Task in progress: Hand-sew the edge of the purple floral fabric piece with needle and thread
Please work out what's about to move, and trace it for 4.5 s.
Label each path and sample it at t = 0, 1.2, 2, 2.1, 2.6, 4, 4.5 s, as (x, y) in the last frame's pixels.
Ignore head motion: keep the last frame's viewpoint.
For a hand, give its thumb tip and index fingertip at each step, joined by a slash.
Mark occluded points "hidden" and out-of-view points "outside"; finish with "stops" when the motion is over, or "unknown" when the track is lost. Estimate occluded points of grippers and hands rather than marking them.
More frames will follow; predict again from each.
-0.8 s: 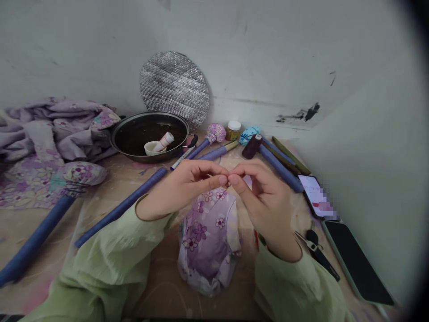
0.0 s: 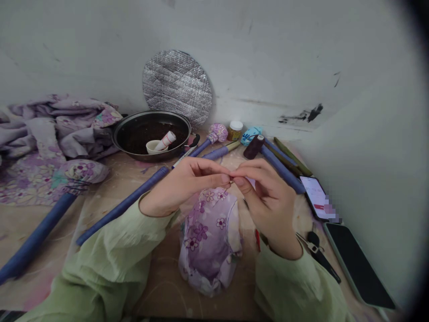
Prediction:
left hand: (233, 181)/(235, 179) (227, 177)/(236, 178) (229, 177)/(233, 173) (233, 181)/(235, 179) (231, 181)/(235, 179) (222, 168)/(221, 172) (232, 183)/(243, 175)
right hand: (236, 178)/(227, 176) (229, 178)/(223, 176) (234, 179)/(231, 182) (235, 179)/(232, 181) (233, 180)/(230, 182) (232, 184)/(226, 185) (236, 186)/(229, 188)

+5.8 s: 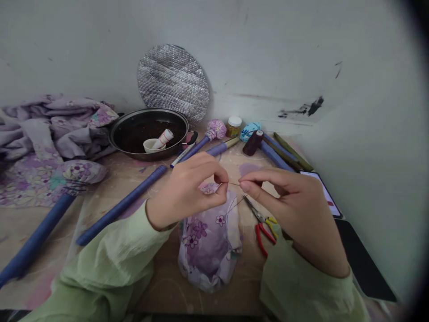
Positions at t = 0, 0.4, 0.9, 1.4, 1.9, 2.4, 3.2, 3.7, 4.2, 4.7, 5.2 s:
sewing needle with dark thread: (234, 184) (235, 183) (237, 182) (238, 182) (234, 184) (230, 183) (231, 183) (237, 175) (239, 174) (242, 175) (254, 173)
left hand: (222, 183)/(227, 187) (221, 180)/(225, 185) (222, 179)/(224, 186) (220, 180)/(222, 186) (221, 179)/(224, 186) (225, 183)/(228, 186) (224, 179)/(227, 188) (246, 196)/(241, 193) (252, 197)/(239, 205) (246, 193)/(243, 201) (242, 185)/(241, 199)
right hand: (241, 185)/(238, 185) (246, 182)/(241, 185) (249, 180)/(246, 183) (252, 179)/(248, 181) (240, 187)/(235, 170) (234, 188)/(231, 192) (236, 187)/(236, 196) (238, 176)/(233, 181) (241, 172)/(237, 176) (248, 171)/(245, 175) (264, 159)/(263, 169)

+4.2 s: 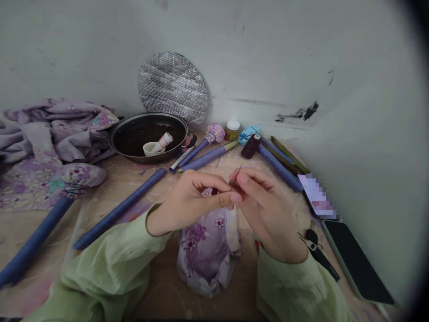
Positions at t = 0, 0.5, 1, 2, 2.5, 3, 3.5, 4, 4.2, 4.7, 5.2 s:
sewing needle with dark thread: (237, 177) (240, 178) (251, 176) (302, 164) (285, 172) (238, 170) (233, 176) (228, 179) (222, 177) (215, 186) (221, 181)
left hand: (249, 200)/(237, 208) (243, 196)/(241, 203) (240, 188)/(239, 202) (236, 188)/(237, 200) (224, 180)/(222, 183) (231, 167)/(243, 179) (213, 159)/(215, 166) (214, 154)/(215, 161) (222, 163)/(220, 171) (227, 180)/(226, 187) (220, 175)/(226, 183)
right hand: (238, 175)/(235, 180) (245, 174)/(242, 179) (260, 163)/(260, 172) (361, 145)/(376, 148) (341, 139)/(344, 146) (242, 167)/(240, 168) (247, 175)/(248, 179) (242, 177)/(241, 181) (227, 178)/(226, 182) (212, 190)/(213, 206) (219, 184)/(219, 198)

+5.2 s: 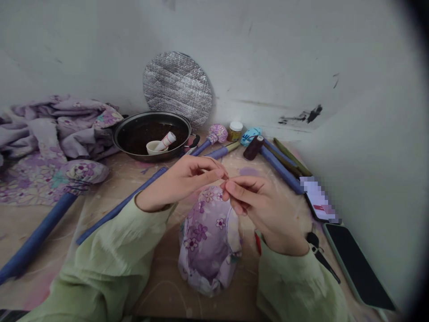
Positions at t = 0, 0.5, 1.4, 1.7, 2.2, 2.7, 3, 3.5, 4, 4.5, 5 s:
sewing needle with dark thread: (225, 181) (225, 181) (222, 183) (220, 184) (220, 182) (228, 174) (228, 176) (231, 178) (227, 173) stops
left hand: (225, 175)/(231, 183) (225, 179)/(224, 183) (218, 185)/(218, 193) (216, 181)/(215, 189) (216, 180)/(216, 187) (224, 175)/(228, 175) (228, 178)/(236, 174) (230, 182)/(237, 176) (226, 172)/(229, 173) (235, 183)/(233, 186) (231, 174)/(230, 181)
right hand: (224, 183)/(224, 197) (223, 183)/(223, 195) (216, 187)/(219, 201) (215, 185)/(214, 193) (218, 183)/(217, 191) (231, 173)/(229, 181) (226, 176)/(227, 188) (231, 175)/(227, 184) (229, 171)/(227, 180) (235, 170)/(232, 174) (236, 175)/(232, 177)

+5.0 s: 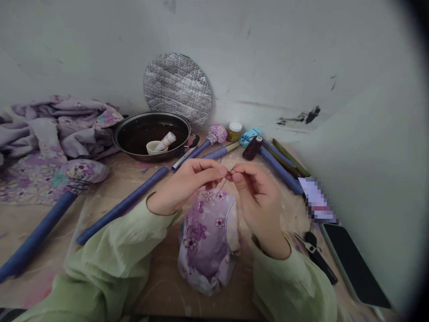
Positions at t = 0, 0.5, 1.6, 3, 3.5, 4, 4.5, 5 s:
sewing needle with dark thread: (229, 173) (230, 173) (228, 176) (228, 180) (228, 179) (228, 179) (230, 180) (237, 181)
left hand: (230, 173)/(229, 180) (230, 181)/(230, 180) (224, 177)/(233, 180) (225, 182)/(230, 184) stops
right hand: (234, 175)/(230, 176) (234, 173)/(230, 177) (233, 176)/(229, 176) (232, 180)/(229, 183) (232, 181)/(227, 183) (233, 180)/(225, 184) (235, 179)/(232, 182) (240, 178)/(238, 180)

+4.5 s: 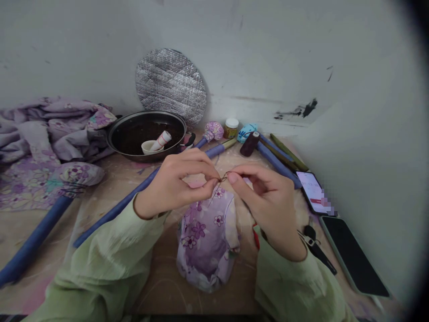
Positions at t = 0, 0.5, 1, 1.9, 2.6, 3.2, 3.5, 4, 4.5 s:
sewing needle with dark thread: (224, 177) (231, 178) (231, 181) (233, 173) (225, 171) (221, 175) (226, 176) (228, 181) (229, 180)
left hand: (218, 179)/(220, 185) (219, 180)/(225, 185) (233, 179)/(230, 190) (234, 182)/(230, 181) (225, 174)/(226, 180) (218, 171)/(220, 178) (219, 163)/(228, 167) (224, 169)/(230, 184) (229, 183)/(231, 182)
right hand: (230, 176)/(227, 180) (234, 175)/(233, 177) (231, 177)/(233, 176) (239, 168)/(236, 169) (231, 167)/(228, 166) (221, 175)/(220, 183) (230, 174)/(227, 179) (233, 184)/(226, 187) (233, 182)/(230, 190)

